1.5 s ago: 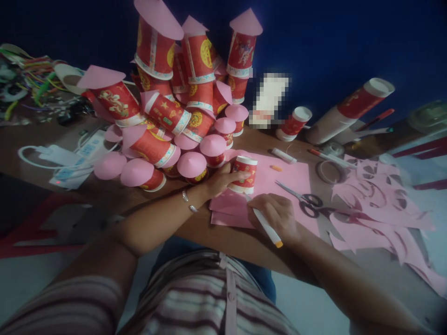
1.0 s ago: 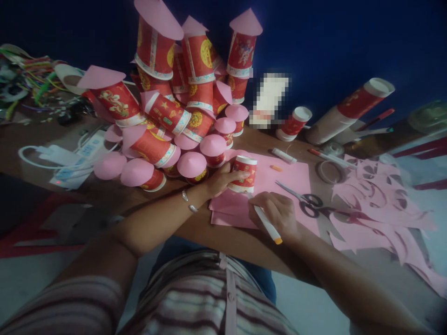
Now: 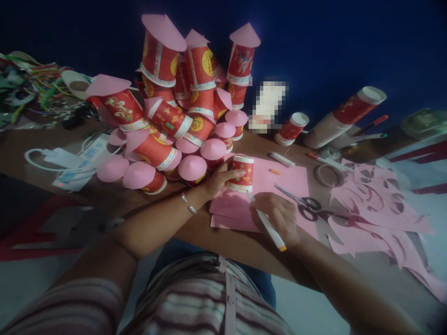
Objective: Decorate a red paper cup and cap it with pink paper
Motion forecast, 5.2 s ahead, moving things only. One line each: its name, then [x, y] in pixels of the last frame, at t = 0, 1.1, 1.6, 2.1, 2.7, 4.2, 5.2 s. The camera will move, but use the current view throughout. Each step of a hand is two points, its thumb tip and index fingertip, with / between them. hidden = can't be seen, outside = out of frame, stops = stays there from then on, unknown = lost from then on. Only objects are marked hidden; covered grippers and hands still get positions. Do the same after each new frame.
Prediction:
white marker with orange end: [270, 228] [264, 229] [264, 226] [262, 223] stops
left hand: [245, 172]/[246, 162] [249, 175]/[248, 167] [250, 177]/[250, 168] [251, 178]/[250, 169] stops

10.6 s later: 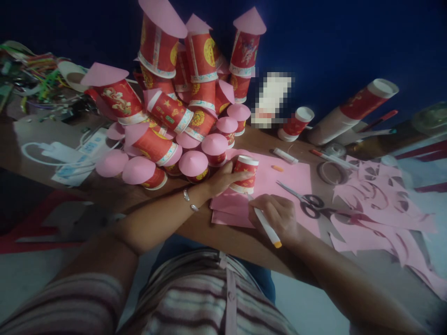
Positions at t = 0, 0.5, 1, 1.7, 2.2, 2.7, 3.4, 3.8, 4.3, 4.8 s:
white marker with orange end: [266, 225] [263, 226] [261, 226] [264, 232] [270, 197] [270, 194] [266, 198] [259, 231] [258, 225] [260, 236]
left hand: [253, 174]/[251, 165] [254, 174]/[252, 166] [256, 175]/[253, 166] [253, 173]/[251, 165] [247, 167]/[247, 161] [246, 165]/[249, 160] [250, 171]/[250, 162] stops
right hand: [252, 205]/[251, 209] [249, 207]/[247, 210] [249, 205]/[246, 209] [248, 214]/[245, 213] [261, 191]/[257, 184] [256, 189]/[256, 184] [254, 192]/[255, 187] [242, 227]/[239, 209] [243, 216]/[238, 207] [243, 223]/[239, 214]

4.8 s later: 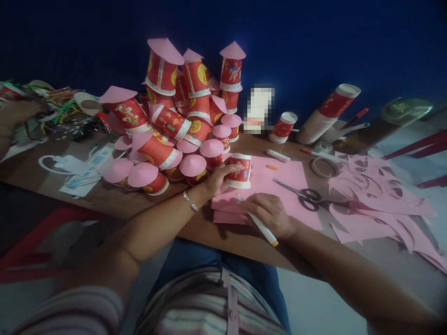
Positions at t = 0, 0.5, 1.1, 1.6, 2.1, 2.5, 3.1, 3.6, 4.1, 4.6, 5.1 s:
red decorated paper cup: [239, 171] [239, 172] [239, 173] [240, 173] [242, 172] [245, 173] stops
white marker with orange end: [260, 224] [262, 223] [259, 218] [260, 215] [264, 210] [272, 200] [278, 196] [278, 200] [274, 202] [271, 201] [278, 197]
left hand: [242, 165]/[247, 162] [246, 168]/[244, 162] [244, 168]/[246, 160] [244, 168]/[245, 163] [244, 171]/[247, 167] [248, 177]/[248, 160] [248, 179]/[251, 164] [254, 183]/[250, 164] [259, 191]/[250, 165] [259, 193]/[253, 166] [257, 186]/[253, 167]
right hand: [243, 215]/[238, 205] [245, 210]/[243, 208] [244, 205]/[243, 203] [244, 203]/[243, 201] [250, 201]/[246, 190] [257, 191]/[256, 180] [261, 189]/[260, 177] [261, 187]/[261, 184] [258, 189]/[258, 189] [257, 191]/[254, 187] [263, 184]/[261, 185]

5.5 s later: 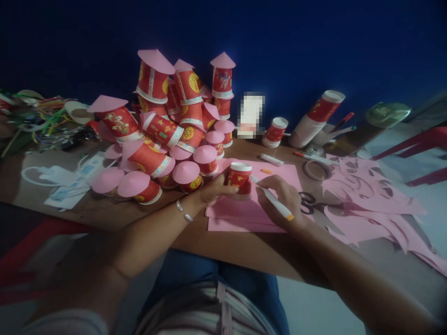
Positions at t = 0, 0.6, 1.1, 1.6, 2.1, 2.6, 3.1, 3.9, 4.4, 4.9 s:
white marker with orange end: [275, 202] [274, 204] [273, 209] [261, 215] [260, 211] [260, 213] [264, 210] [269, 207] [263, 215] [259, 213]
left hand: [241, 191]/[247, 173] [239, 189]/[246, 177] [240, 188]/[244, 172] [250, 196]/[245, 169] [252, 199]/[245, 169] [249, 194]/[243, 169] [247, 188]/[242, 170] [244, 188]/[245, 174] [246, 192]/[244, 169] [249, 194]/[244, 170]
right hand: [259, 187]/[259, 188] [257, 191]/[257, 192] [256, 194]/[254, 196] [248, 204]/[246, 203] [249, 199]/[246, 198] [247, 202]/[245, 201] [251, 198]/[248, 198] [256, 192]/[253, 194] [249, 202]/[246, 199] [247, 202]/[244, 199]

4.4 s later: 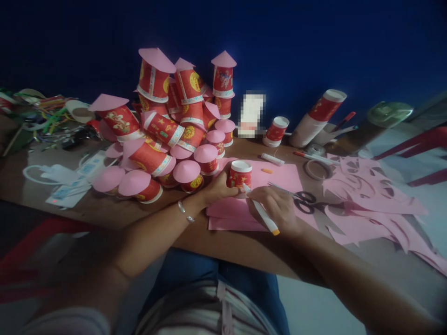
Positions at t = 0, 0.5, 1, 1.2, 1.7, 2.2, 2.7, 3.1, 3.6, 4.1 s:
white marker with orange end: [263, 214] [260, 212] [264, 208] [266, 207] [268, 205] [270, 207] [269, 207] [268, 210] [267, 213] [270, 192]
left hand: [247, 191]/[244, 169] [250, 193]/[244, 169] [250, 189]/[246, 176] [248, 189]/[247, 177] [244, 189]/[246, 177] [246, 189]/[247, 180] [252, 195]/[247, 180] [247, 191]/[248, 177] [245, 190]/[244, 167] [240, 180]/[243, 166]
right hand: [250, 201]/[247, 199] [248, 201]/[245, 199] [252, 196]/[249, 194] [254, 195]/[251, 194] [256, 192]/[253, 192] [257, 193]/[253, 193] [254, 194]/[253, 191] [254, 197]/[252, 199] [253, 198]/[251, 201] [259, 188]/[255, 178]

